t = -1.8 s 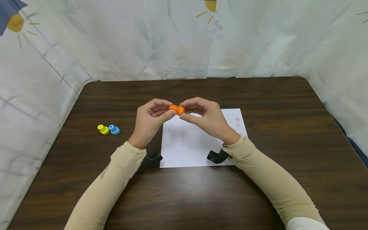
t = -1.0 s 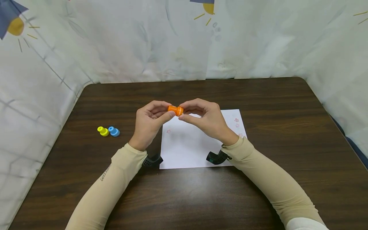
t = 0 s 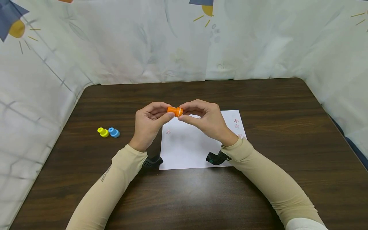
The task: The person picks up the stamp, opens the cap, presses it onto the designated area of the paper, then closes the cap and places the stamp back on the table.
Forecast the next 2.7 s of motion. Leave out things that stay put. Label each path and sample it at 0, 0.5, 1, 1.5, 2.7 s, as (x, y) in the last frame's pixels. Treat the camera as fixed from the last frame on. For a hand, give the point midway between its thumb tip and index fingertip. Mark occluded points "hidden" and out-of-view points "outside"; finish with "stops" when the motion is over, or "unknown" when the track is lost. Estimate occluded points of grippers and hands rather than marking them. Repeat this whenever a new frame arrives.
orange stamp cap: (181, 112) (181, 113) (182, 112) (185, 108) (197, 105)
right hand: (174, 114) (174, 114) (175, 114) (179, 110) (191, 107)

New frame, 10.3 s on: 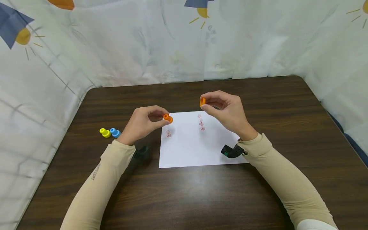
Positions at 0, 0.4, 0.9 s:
orange stamp: (168, 118) (171, 111) (177, 100)
orange stamp cap: (202, 102) (208, 97) (210, 96)
left hand: (162, 120) (165, 112) (170, 100)
right hand: (198, 103) (203, 97) (206, 96)

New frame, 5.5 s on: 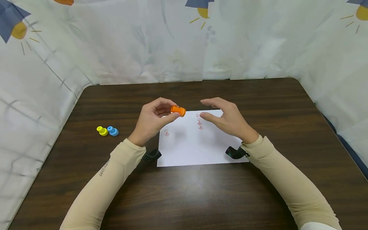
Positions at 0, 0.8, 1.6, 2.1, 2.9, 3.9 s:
orange stamp: (177, 111) (159, 116) (141, 121) (131, 122) (124, 124) (121, 129)
orange stamp cap: (183, 112) (164, 119) (145, 122) (135, 124) (128, 125) (124, 131)
left hand: (171, 111) (153, 117) (134, 122) (124, 124) (118, 125) (115, 130)
right hand: (196, 110) (213, 115) (222, 123) (224, 127) (226, 130) unknown

